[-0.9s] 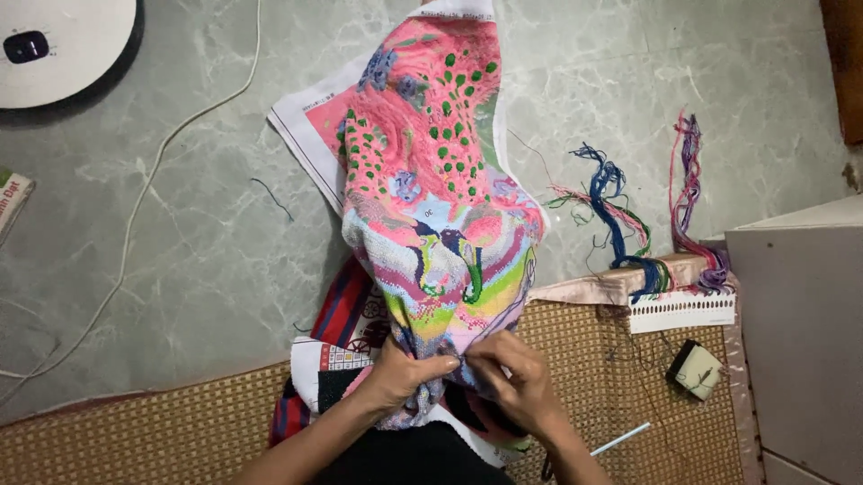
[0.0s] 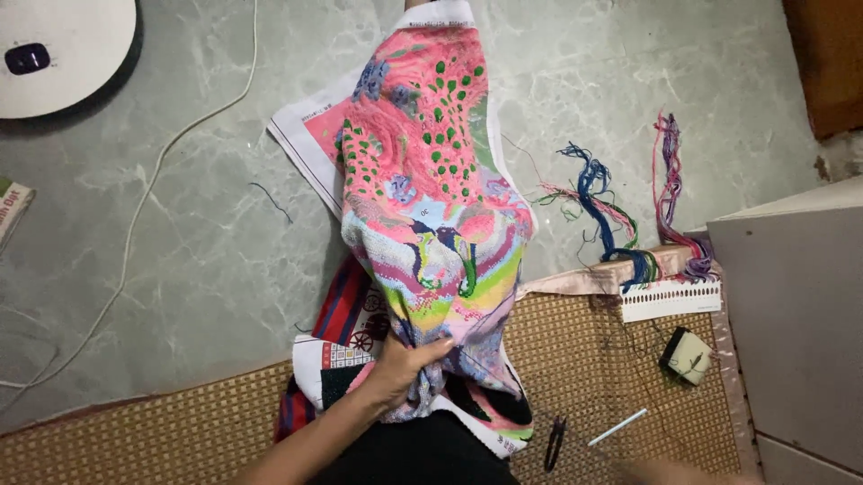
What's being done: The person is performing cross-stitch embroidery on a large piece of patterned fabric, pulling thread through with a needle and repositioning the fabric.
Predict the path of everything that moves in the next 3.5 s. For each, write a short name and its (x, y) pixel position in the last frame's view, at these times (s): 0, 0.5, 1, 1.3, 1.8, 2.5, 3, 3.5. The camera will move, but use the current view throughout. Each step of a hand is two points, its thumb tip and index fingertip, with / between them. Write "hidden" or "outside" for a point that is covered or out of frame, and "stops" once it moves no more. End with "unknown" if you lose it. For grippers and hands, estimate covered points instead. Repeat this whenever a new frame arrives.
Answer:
left hand: (448, 349)/(449, 317) (443, 329)/(442, 309) (449, 350)/(441, 321) (446, 352)/(436, 324) (447, 351)/(439, 326) (449, 352)/(435, 335) (448, 351)/(441, 327) (443, 348)/(440, 322)

